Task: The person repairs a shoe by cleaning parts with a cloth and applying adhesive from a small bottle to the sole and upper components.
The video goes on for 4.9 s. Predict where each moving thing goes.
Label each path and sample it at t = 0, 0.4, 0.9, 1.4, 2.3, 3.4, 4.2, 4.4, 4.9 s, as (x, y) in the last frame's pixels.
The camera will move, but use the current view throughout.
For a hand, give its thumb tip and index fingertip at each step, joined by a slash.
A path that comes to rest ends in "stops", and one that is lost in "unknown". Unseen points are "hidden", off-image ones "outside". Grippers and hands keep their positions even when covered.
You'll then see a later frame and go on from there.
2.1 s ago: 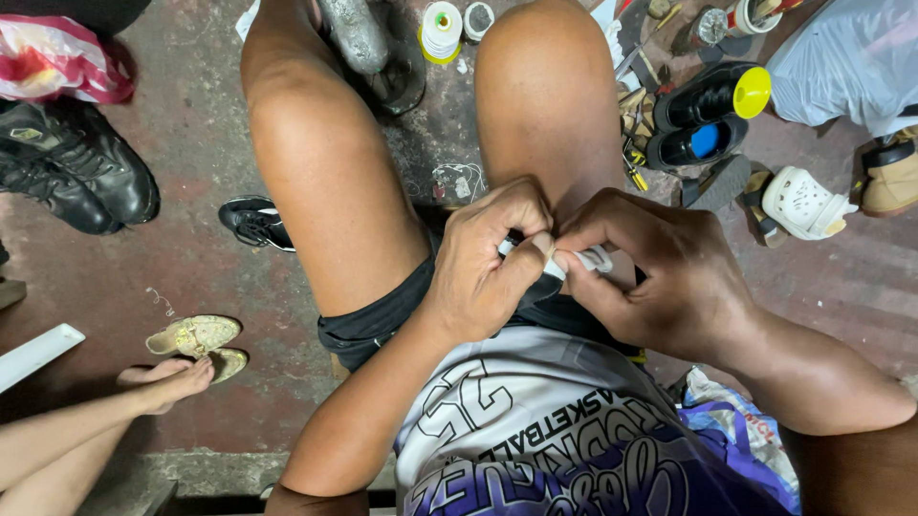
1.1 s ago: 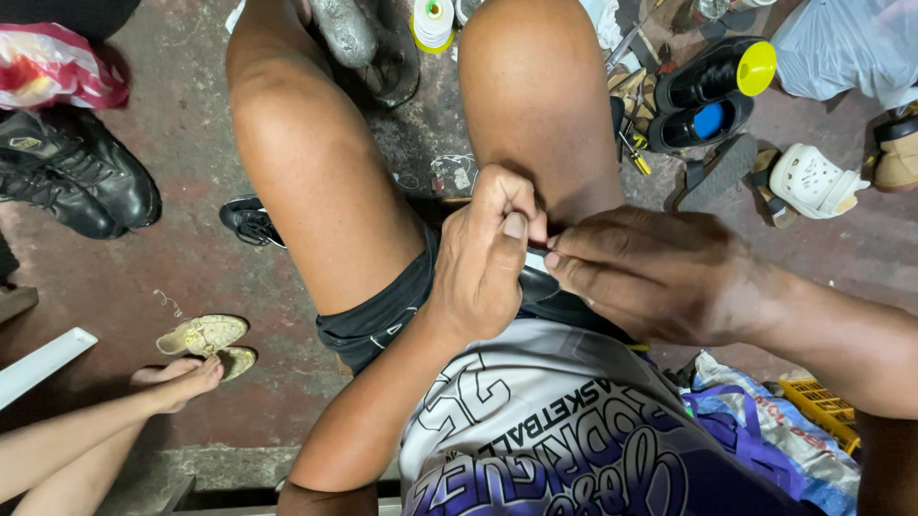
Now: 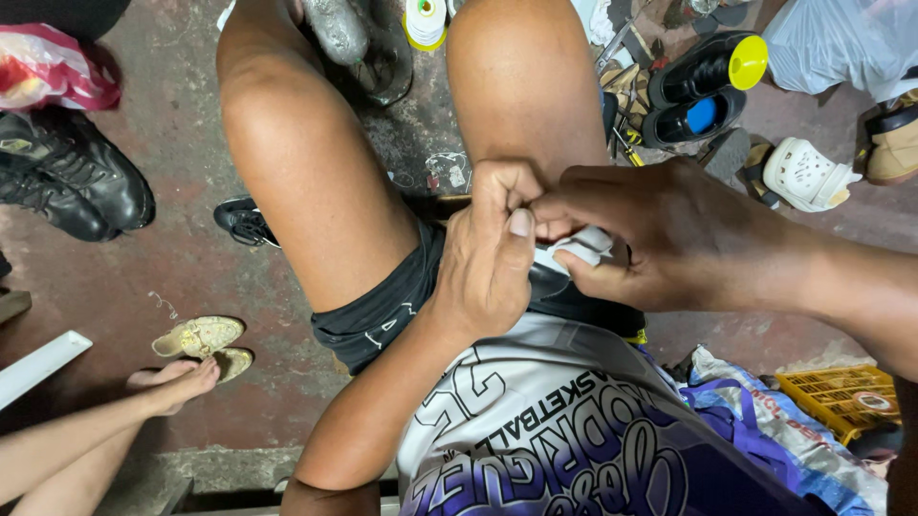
black sneaker with white trim: (546, 272) (548, 275) (548, 273) (543, 265) (564, 269) (561, 270) (565, 277) (569, 283) (513, 288)
small white cloth: (582, 247) (583, 249) (584, 245) (561, 250) (587, 249) hidden (601, 257) (607, 259) (571, 256)
left hand: (519, 207)/(530, 182) (520, 205)/(531, 162) (519, 201)/(530, 165) (506, 189)/(523, 156) (539, 193)/(552, 169) (527, 196)/(539, 161) (543, 199)/(552, 161) (552, 211)/(560, 171) (576, 320)/(516, 240)
right hand: (567, 264)/(547, 224) (575, 266)/(543, 236) (572, 258)/(566, 232) (589, 278)/(578, 250) (585, 264)/(580, 228) (620, 296)/(613, 277) (593, 278)/(582, 243) (593, 278)/(584, 243) (582, 252)/(554, 239)

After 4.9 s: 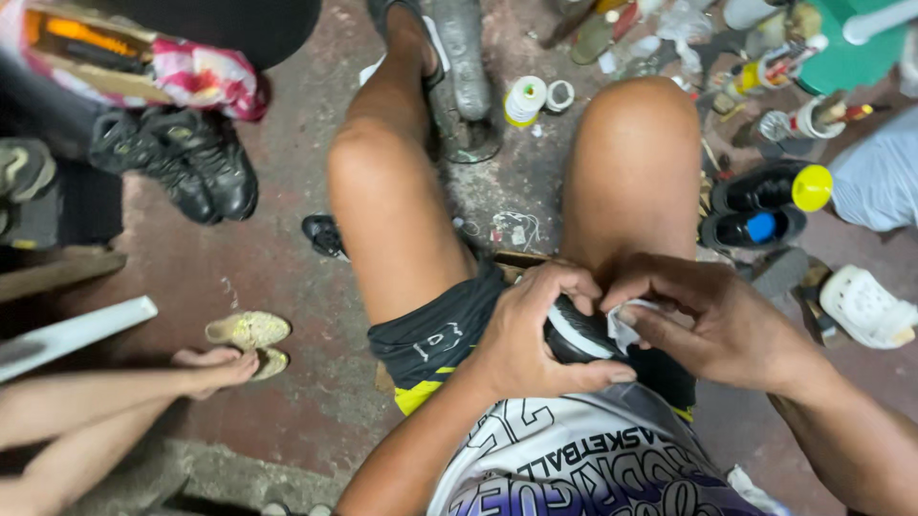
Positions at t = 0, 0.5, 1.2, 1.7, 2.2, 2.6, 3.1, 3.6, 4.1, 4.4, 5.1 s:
black sneaker with white trim: (577, 333) (566, 309) (564, 295) (582, 308) (583, 311) (579, 308) (585, 308) (593, 305) (586, 305) (590, 309) (602, 307)
small white cloth: (628, 321) (692, 289) (611, 309) (629, 309) (620, 308) (609, 302) (616, 308) (615, 293) (618, 294) (620, 295) (625, 297)
left hand: (626, 373)/(588, 294) (606, 309)/(577, 299) (589, 276)/(566, 291) (567, 271)/(576, 281) (564, 262)/(578, 264) (561, 251)/(576, 248) (565, 254)/(578, 250) (574, 248)/(586, 243) (572, 248)/(585, 247) (576, 254)/(587, 250) (588, 253)/(596, 241)
right hand: (638, 320)/(617, 304) (700, 291)/(685, 277) (605, 318)/(610, 296) (613, 317)/(624, 298) (610, 315)/(602, 290) (607, 306)/(597, 287) (616, 315)/(612, 293) (615, 300)/(611, 282) (615, 312)/(606, 295) (636, 325)/(614, 301) (623, 308)/(620, 287)

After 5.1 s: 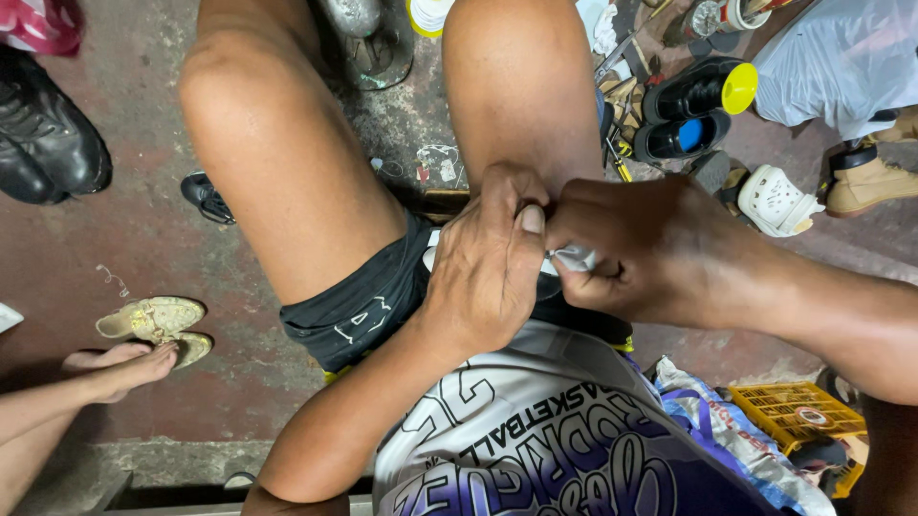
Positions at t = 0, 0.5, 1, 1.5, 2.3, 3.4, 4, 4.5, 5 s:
black sneaker with white trim: (546, 278) (537, 279) (541, 287) (542, 290) (524, 274) (503, 270) (509, 276) (516, 278) (515, 280)
small white cloth: (572, 258) (589, 266) (581, 269) (575, 277) (572, 291) (564, 276) (555, 277) (558, 284) (565, 275)
left hand: (526, 213)/(534, 194) (506, 207)/(518, 195) (514, 208)/(526, 191) (528, 207)/(539, 196) (543, 286)/(544, 254) (531, 269)/(517, 263) (528, 289)/(520, 256) (543, 291)/(514, 241) (538, 296)/(519, 238)
right hand: (570, 271)/(566, 248) (574, 284)/(548, 248) (563, 286)/(546, 256) (570, 289)/(540, 258) (580, 290)/(582, 273) (552, 291)/(554, 250) (555, 284)/(551, 267) (552, 290)/(544, 264) (549, 290)/(548, 266)

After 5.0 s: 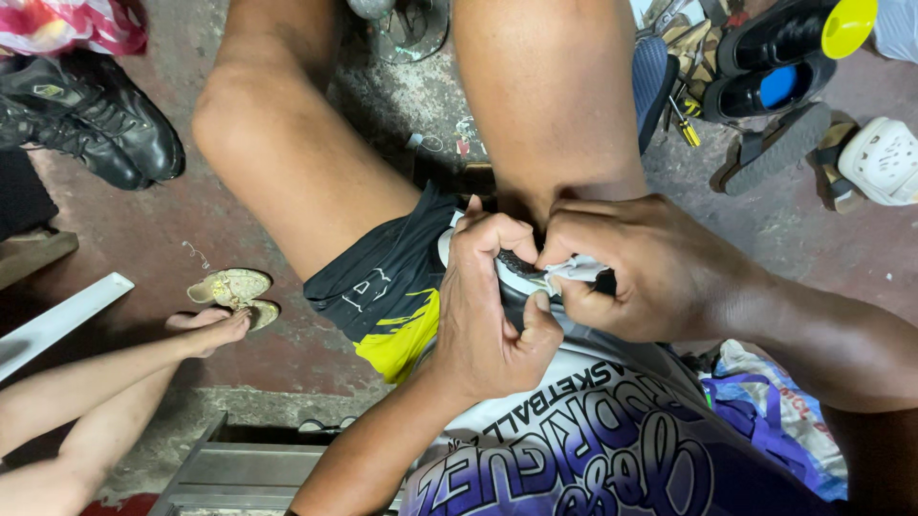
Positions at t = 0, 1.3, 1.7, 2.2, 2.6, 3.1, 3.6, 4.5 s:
black sneaker with white trim: (516, 281) (534, 293) (536, 292) (533, 306) (525, 290) (500, 286) (497, 283) (507, 276)
small white cloth: (575, 269) (578, 284) (582, 275) (614, 282) (649, 265) (579, 300) (550, 294) (557, 273)
left hand: (544, 294)/(516, 238) (554, 304)/(516, 196) (561, 295)/(517, 194) (560, 312)/(548, 283) (546, 292)/(543, 286) (530, 285)/(523, 280) (531, 282)/(516, 274) (529, 292)/(513, 243)
right hand: (558, 286)/(556, 261) (557, 290)/(556, 264) (556, 284)/(559, 265) (627, 287)/(620, 271) (653, 269)/(657, 254) (596, 312)/(600, 290) (556, 310)/(562, 292) (553, 278)/(547, 253)

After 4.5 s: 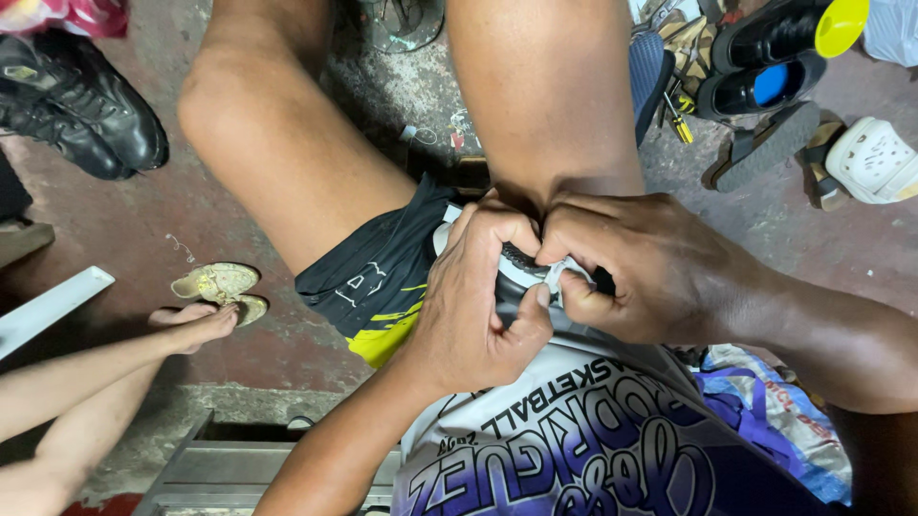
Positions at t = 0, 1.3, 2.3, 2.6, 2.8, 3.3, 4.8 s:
black sneaker with white trim: (518, 274) (541, 280) (531, 270) (527, 271) (527, 274) (535, 272) (550, 274)
small white cloth: (568, 272) (630, 215) (589, 275) (593, 280) (591, 285) (595, 278) (680, 233)
left hand: (539, 291)/(527, 240) (546, 302)/(548, 262) (550, 294)/(530, 226) (547, 301)/(537, 217) (550, 303)/(540, 215) (557, 304)/(538, 191) (560, 294)/(556, 222)
right hand: (563, 277)/(559, 252) (643, 211)/(649, 188) (566, 297)/(557, 260) (544, 293)/(557, 261) (549, 296)/(564, 270) (558, 280)/(572, 270) (647, 246)/(645, 228)

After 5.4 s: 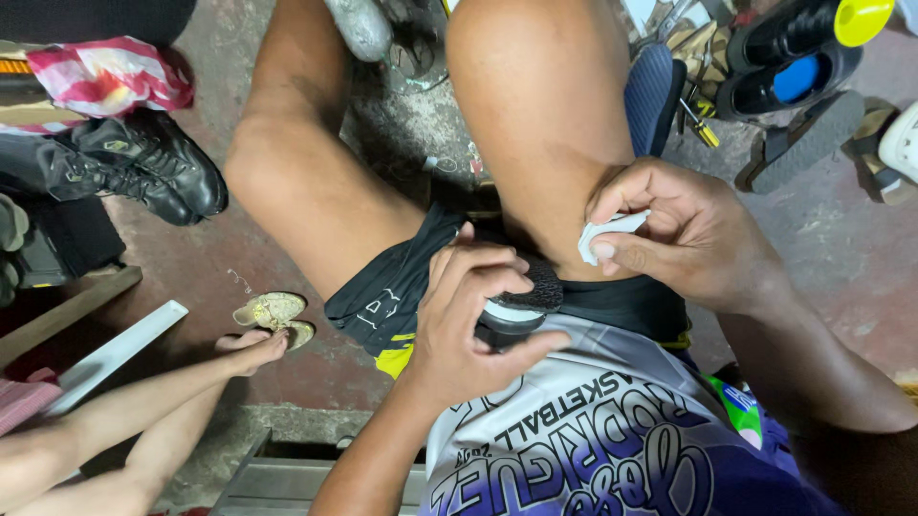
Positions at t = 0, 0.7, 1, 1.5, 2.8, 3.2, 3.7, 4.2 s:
black sneaker with white trim: (519, 301) (460, 273) (459, 273) (464, 263) (544, 96) (574, 56) stops
small white cloth: (608, 234) (611, 233) (605, 220) (650, 184) (770, 63) (702, 66) (695, 57) (711, 40)
left hand: (563, 329)/(522, 279) (499, 250)/(465, 220) (513, 266)/(479, 246) (492, 253)/(468, 236) (573, 64)/(553, 60) (636, 57)/(633, 54) (682, 60)/(683, 47) (713, 30)/(716, 20)
right hand: (602, 247)/(601, 224) (605, 241)/(594, 229) (598, 229)/(591, 213) (646, 191)/(636, 175) (770, 59)/(758, 58) (709, 68)/(707, 69) (711, 44)/(706, 47) (708, 49)/(700, 49)

